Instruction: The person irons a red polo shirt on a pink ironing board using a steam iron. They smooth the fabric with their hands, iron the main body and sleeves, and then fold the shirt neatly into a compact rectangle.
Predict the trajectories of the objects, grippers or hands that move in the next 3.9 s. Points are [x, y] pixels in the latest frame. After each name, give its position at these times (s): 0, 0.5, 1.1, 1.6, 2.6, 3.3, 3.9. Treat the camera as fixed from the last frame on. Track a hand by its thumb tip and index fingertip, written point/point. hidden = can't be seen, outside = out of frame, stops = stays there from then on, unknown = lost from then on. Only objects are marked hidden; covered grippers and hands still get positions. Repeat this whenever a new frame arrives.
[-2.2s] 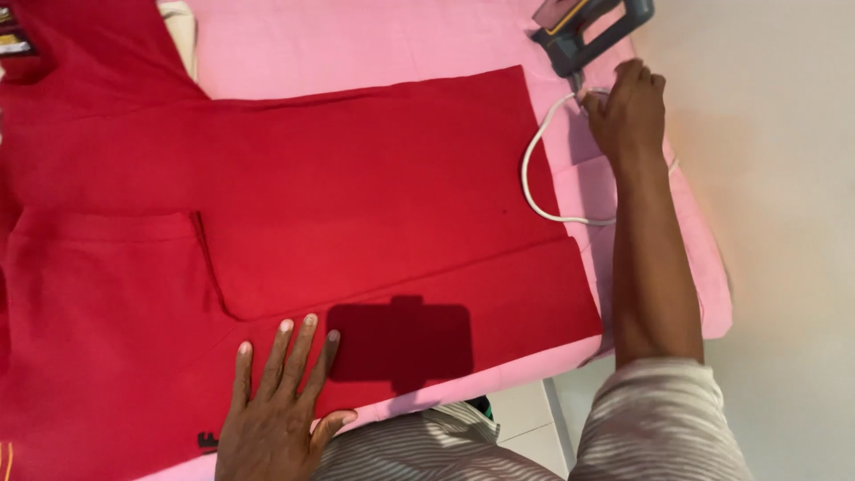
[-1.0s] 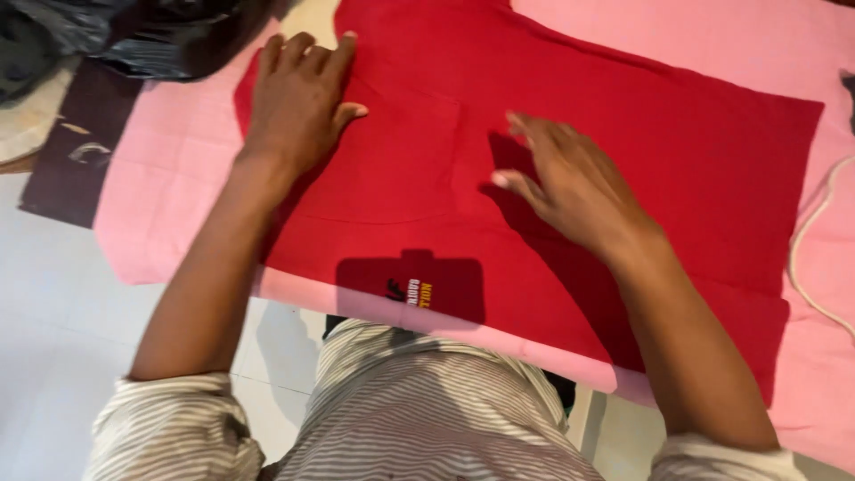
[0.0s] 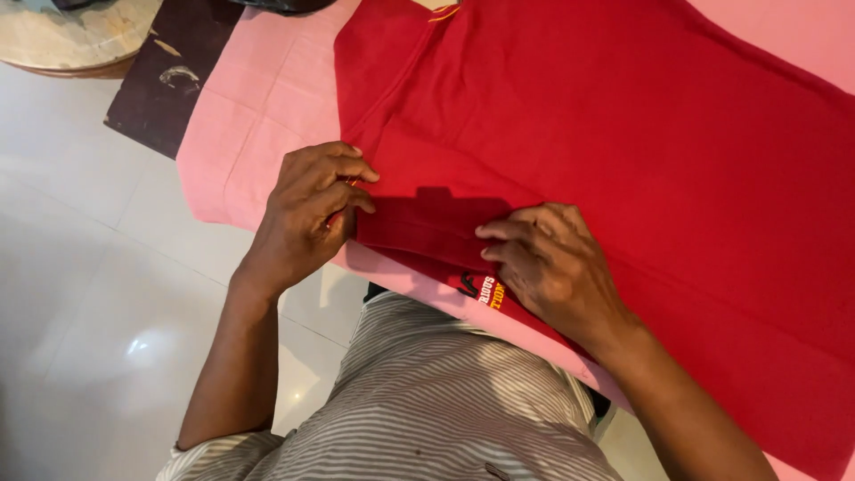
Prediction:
red polo shirt: [615, 187] [607, 190] [618, 191] [615, 192] [573, 205] [587, 215] [578, 194]
left hand: [336, 191]/[368, 207] [377, 246]/[389, 221] [375, 246]/[368, 235] [407, 250]/[455, 220] [357, 243]/[415, 216] [556, 354]/[581, 274] [545, 337]/[580, 267]
right hand: [496, 246]/[491, 252] [477, 266]/[474, 266] [478, 274]/[466, 275] [578, 351]/[575, 297] [832, 453]/[809, 415] [530, 369]/[588, 304] [827, 413]/outside

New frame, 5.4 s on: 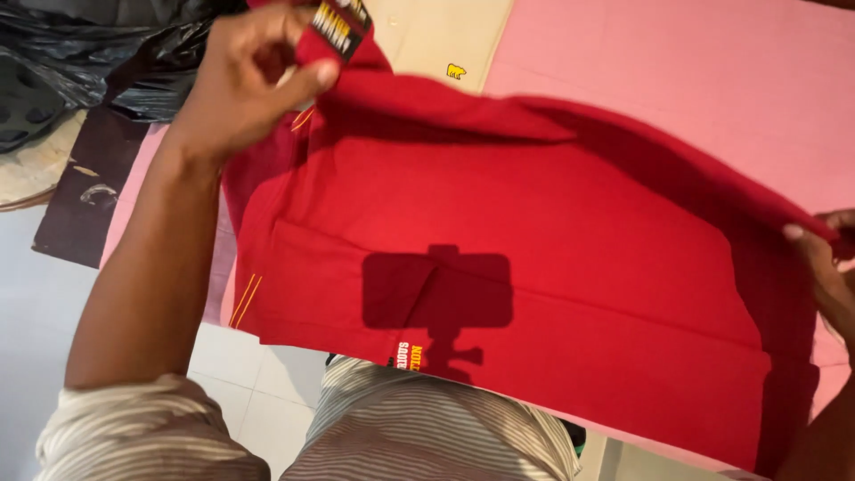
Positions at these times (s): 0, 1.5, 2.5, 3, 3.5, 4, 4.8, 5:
red polo shirt: [521, 254] [507, 275] [514, 276] [514, 281] [474, 268] [524, 275] [504, 260] [513, 264]
left hand: [335, 65]/[317, 67] [308, 77]/[310, 83] [314, 213]/[319, 116] [282, 256]/[326, 195] [356, 250]/[387, 177] [499, 277]/[503, 221] [682, 273]/[724, 261] [693, 283]/[721, 266]
right hand: [796, 224]/[818, 226] [688, 226]/[705, 214] [426, 203]/[414, 133] [425, 266]/[404, 249] [731, 338]/[748, 270] [851, 307]/[839, 318] [850, 330]/[854, 301] [844, 329]/outside

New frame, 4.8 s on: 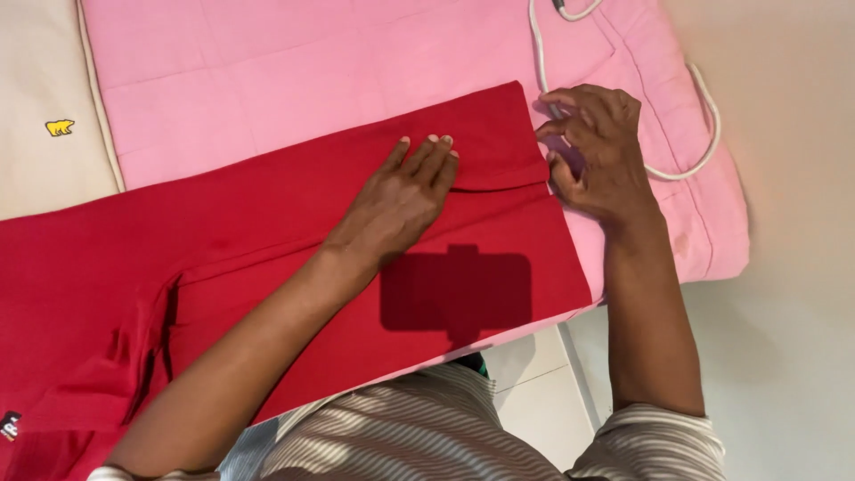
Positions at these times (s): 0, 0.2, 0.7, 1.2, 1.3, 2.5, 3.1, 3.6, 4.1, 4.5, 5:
red polo shirt: [240, 287] [246, 287] [250, 289] [244, 289] [241, 286] [261, 293] [144, 329] [217, 306] [220, 309] [191, 311] [153, 322]
left hand: [429, 186]/[453, 155] [440, 191]/[454, 161] [446, 200]/[456, 169] [349, 226]/[408, 162] [335, 226]/[388, 167] [72, 419]/[59, 347] outside outside outside outside outside/[50, 455]
right hand: [560, 158]/[543, 133] [553, 160]/[534, 115] [531, 131]/[517, 91] [504, 103]/[487, 91] [503, 104]/[488, 90] [545, 189]/[497, 132] [162, 382]/[78, 392] [152, 399]/[109, 402] [176, 406]/[122, 417] [163, 416]/[124, 419] [129, 429]/[85, 443]

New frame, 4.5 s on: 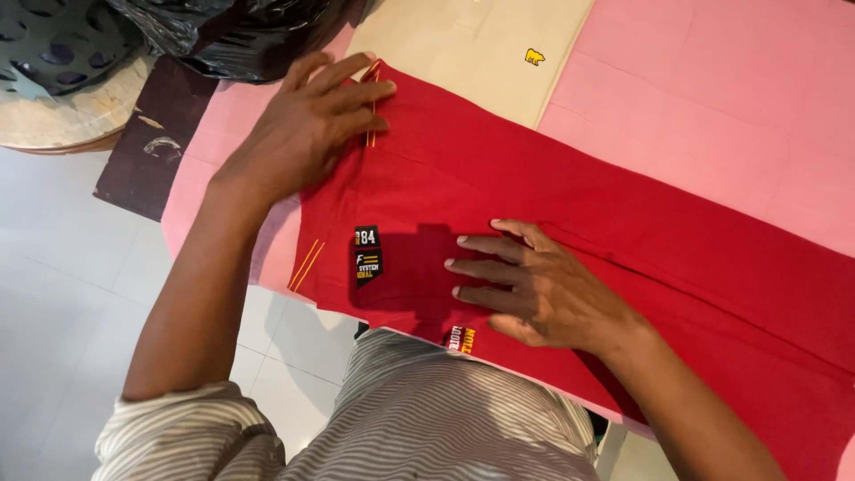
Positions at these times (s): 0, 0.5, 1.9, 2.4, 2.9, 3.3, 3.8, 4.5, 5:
left hand: [366, 133]/[388, 122] [367, 308]/[386, 279] [363, 68]/[385, 68] [350, 311]/[385, 284] [393, 102]/[398, 86] [413, 164]/[422, 90] [385, 186]/[395, 127] [386, 216]/[405, 136] [396, 206]/[418, 178]
right hand: [476, 316]/[459, 299] [472, 312]/[459, 303] [561, 175]/[552, 138] [477, 322]/[467, 317] [544, 159]/[549, 127] [514, 191]/[507, 160] [504, 197]/[494, 182] [485, 225]/[501, 185] [513, 225]/[505, 213]

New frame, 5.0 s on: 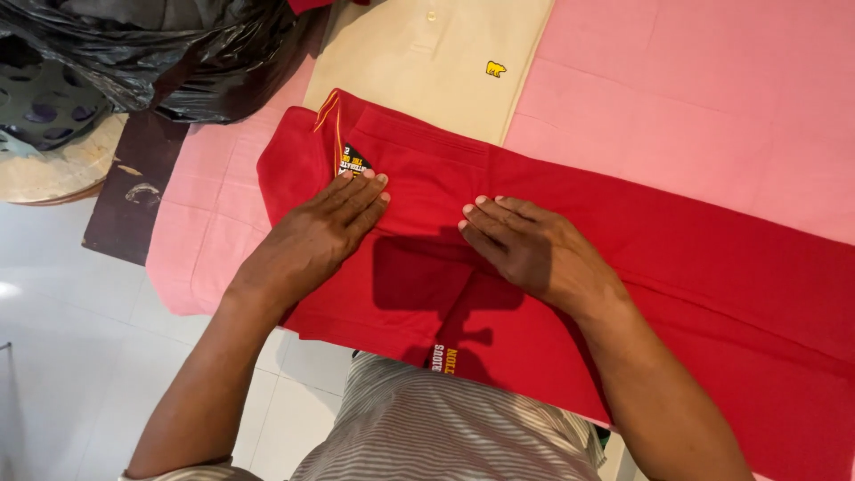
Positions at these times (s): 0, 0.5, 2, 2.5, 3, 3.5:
left hand: [366, 231]/[385, 201] [417, 231]/[423, 212] [363, 135]/[350, 116] [341, 107]/[347, 73] [464, 237]/[483, 227] [554, 372]/[577, 281]
right hand: [484, 240]/[475, 229] [613, 283]/[589, 217] [811, 358]/[839, 288] [827, 365]/[848, 292] [762, 329]/[772, 324] [785, 328]/[785, 277]

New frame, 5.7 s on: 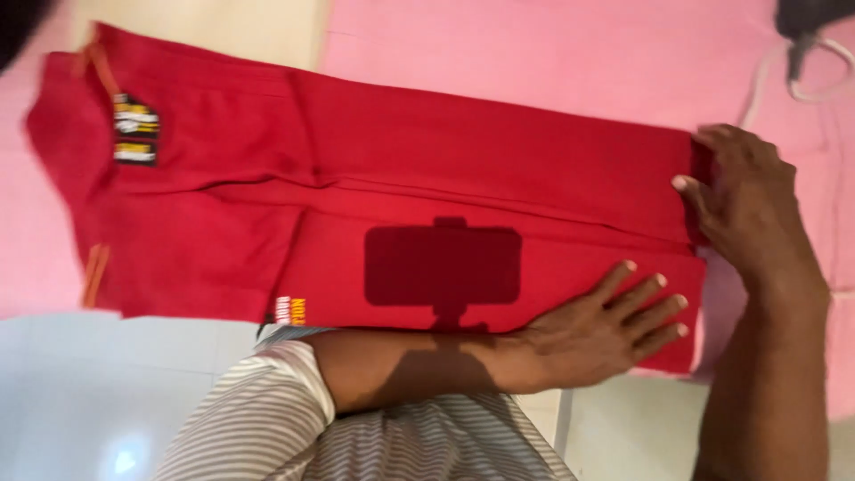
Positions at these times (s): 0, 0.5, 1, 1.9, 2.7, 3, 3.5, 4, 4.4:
red polo shirt: [381, 207] [423, 204] [273, 182] [205, 190] [243, 169] [237, 167] [236, 173] [245, 170] [237, 184]
left hand: [634, 341]/[680, 324] [669, 329]/[714, 294] [294, 259]/[338, 296] [88, 274]/[15, 243] [383, 339]/[400, 228] [373, 320]/[408, 251] [252, 238]/[225, 145] [305, 261]/[271, 153] [218, 111]/[202, 30]
right hand: [678, 181]/[698, 132] [716, 154]/[719, 156] outside [115, 35]/[91, 0] [381, 63]/[378, 48] [385, 70]/[365, 55] [343, 187]/[330, 104] [345, 336]/[301, 290] [392, 157]/[394, 91]

